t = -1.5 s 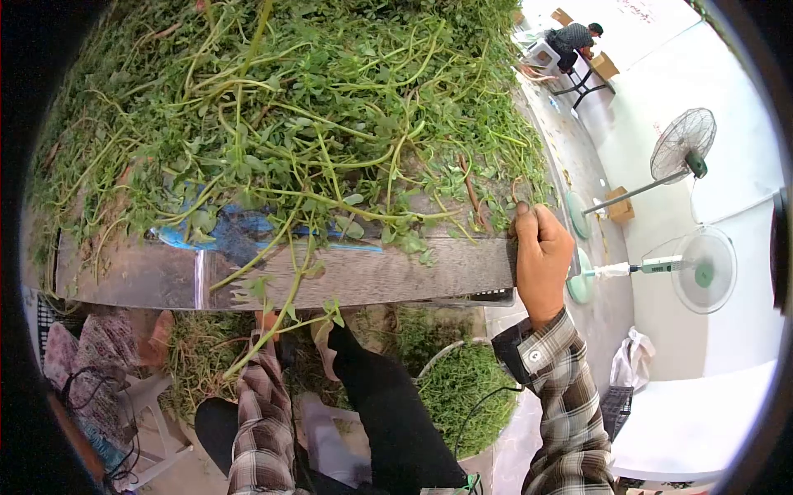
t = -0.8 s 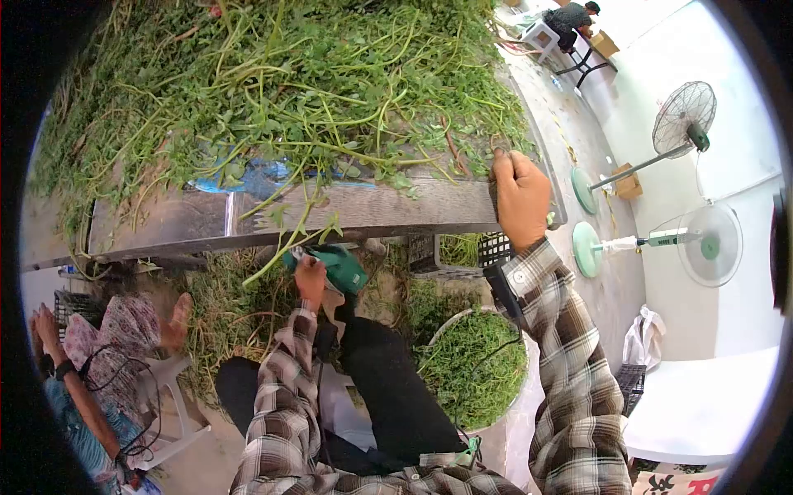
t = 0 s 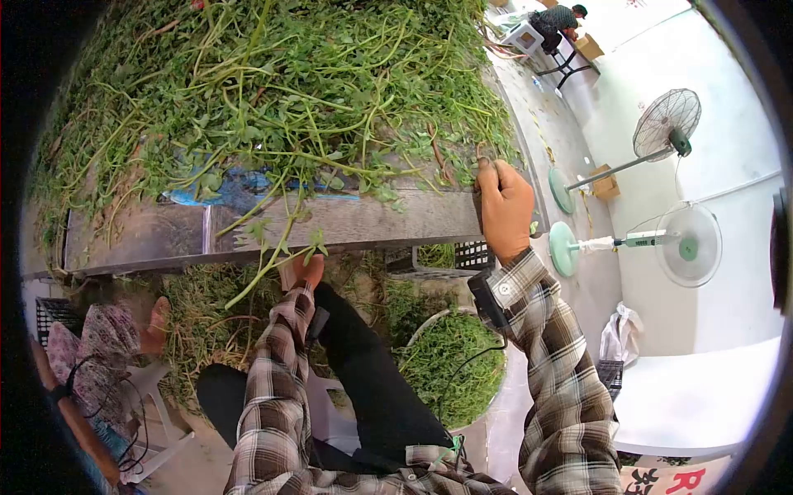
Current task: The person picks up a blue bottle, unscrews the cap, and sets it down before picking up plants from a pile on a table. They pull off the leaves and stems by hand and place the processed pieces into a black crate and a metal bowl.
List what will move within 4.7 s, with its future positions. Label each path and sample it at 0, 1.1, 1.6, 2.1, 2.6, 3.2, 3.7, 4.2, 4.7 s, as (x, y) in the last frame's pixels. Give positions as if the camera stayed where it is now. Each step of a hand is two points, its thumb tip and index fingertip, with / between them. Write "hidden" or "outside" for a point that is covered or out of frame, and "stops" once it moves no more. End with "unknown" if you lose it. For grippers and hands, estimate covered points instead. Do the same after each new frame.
green floral-patterned bag: hidden (287, 263) hidden hidden hidden (278, 268) (281, 416) stops
left hand: (313, 248)/(306, 265) (307, 256)/(302, 260) (326, 282)/(320, 286) (328, 299)/(321, 305) (332, 281)/(325, 288) (329, 265)/(323, 274) (276, 344)/(283, 341) (213, 435)/(221, 428) (180, 468)/(178, 458)

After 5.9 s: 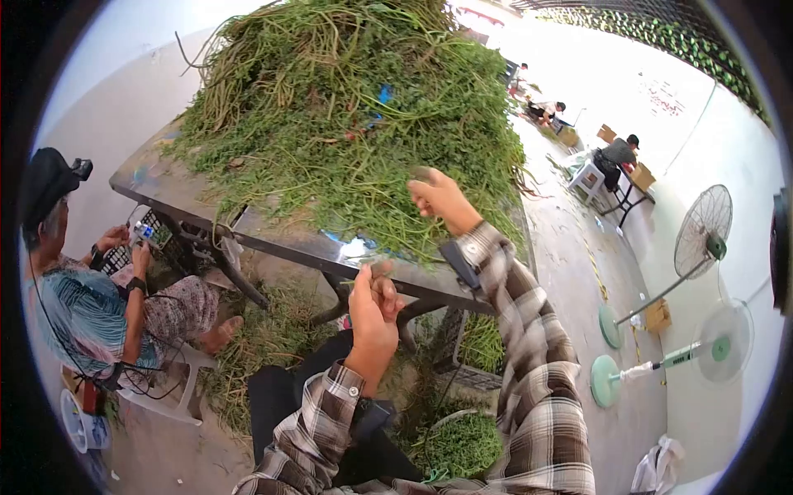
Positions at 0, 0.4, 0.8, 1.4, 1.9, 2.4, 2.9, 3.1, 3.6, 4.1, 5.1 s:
forked green plant sprig: hidden (412, 124) (446, 209) (417, 303) (454, 310) (471, 329) (473, 336) (474, 336) (449, 316) (434, 322) (422, 317)
left hand: (363, 267)/(386, 266) (357, 270)/(378, 269) (383, 274)/(395, 274) (433, 296)/(444, 307) (455, 321)/(454, 335) (467, 344)/(460, 359) (473, 347)/(465, 366) (472, 342)/(460, 364) (455, 319)/(450, 340) (454, 324)/(451, 319) (439, 310)/(448, 319)
right hand: (413, 183)/(409, 183) (439, 135)/(429, 138) (493, 214)/(477, 215) (429, 348)/(426, 329) (464, 312)/(458, 319) (510, 322)/(504, 323) (475, 330)/(467, 330) (480, 319)/(475, 324) (491, 362)/(489, 365) (448, 408)/(452, 405) (504, 459)/(504, 461)

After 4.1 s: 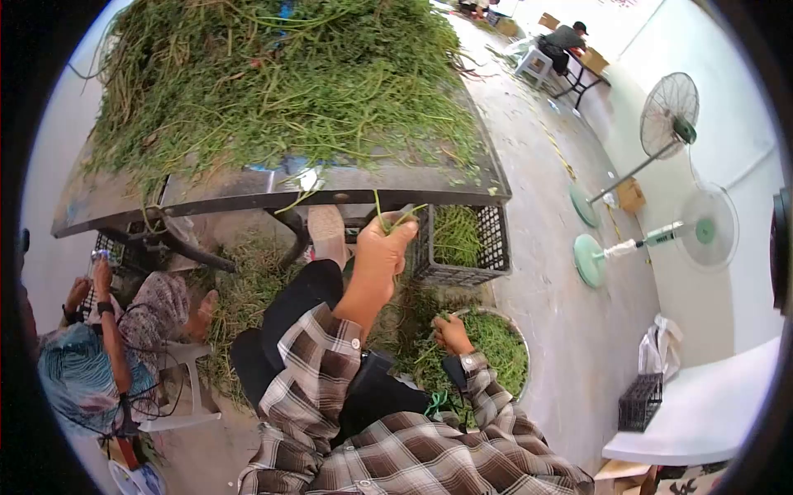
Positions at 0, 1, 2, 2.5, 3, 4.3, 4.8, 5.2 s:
forked green plant sprig: (389, 226) (374, 223) (385, 230) (424, 233) (452, 243) hidden hidden hidden
left hand: (412, 223)/(408, 218) (391, 211)/(404, 219) (398, 223)/(404, 233) (439, 228)/(442, 236) (474, 248)/(480, 260) (425, 220)/(441, 228) (338, 213)/(365, 233) (353, 210)/(379, 233)
right hand: (437, 316)/(441, 312) (509, 356)/(509, 359) (405, 361)/(412, 355) (471, 349)/(469, 356) (541, 316)/(534, 326) (451, 186)/(437, 192) (303, 193)/(299, 207) (396, 172)/(390, 185)

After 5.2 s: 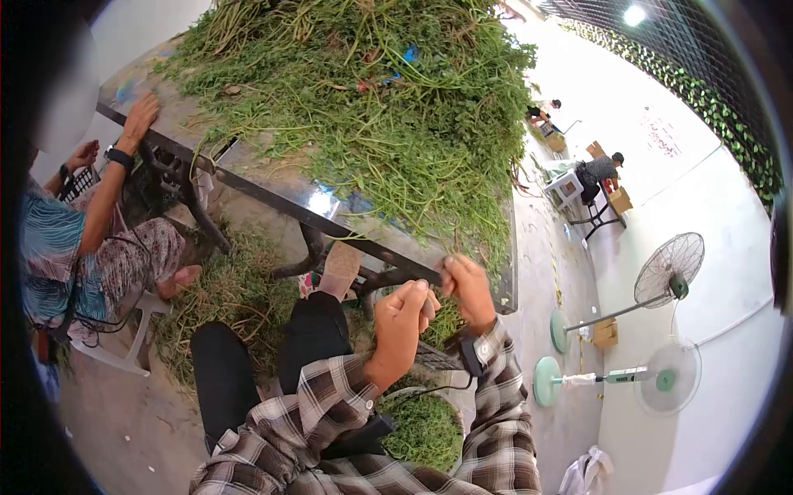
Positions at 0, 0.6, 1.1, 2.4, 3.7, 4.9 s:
small leafy plant sprig: hidden (452, 240) (446, 230) (503, 343) (454, 374) hidden
left hand: (420, 282)/(433, 309) (415, 282)/(421, 306) (416, 286)/(422, 309) (465, 363)/(456, 366) (475, 359)/(474, 368) (451, 304)/(462, 314)
right hand: (448, 259)/(437, 265) (456, 239)/(462, 236) (441, 239)/(445, 234) (514, 332)/(509, 332) (470, 412)/(466, 409) (528, 343)/(518, 341)

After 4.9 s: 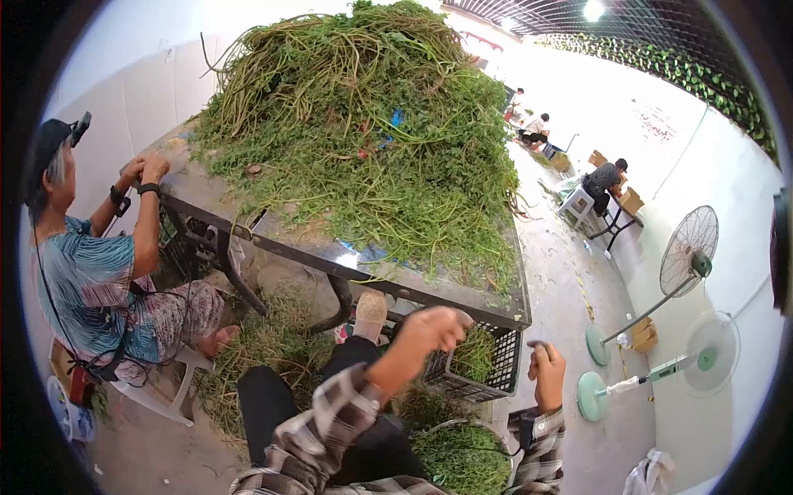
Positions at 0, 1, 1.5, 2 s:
long branching leafy plant: hidden (361, 104) (379, 116) (414, 222)
left hand: (450, 315)/(464, 325) (231, 311)/(242, 319) (249, 330)/(260, 336) (396, 342)/(407, 350)
right hand: (538, 346)/(529, 346) (367, 126)/(385, 116) (401, 151)/(411, 156) (450, 234)/(451, 231)

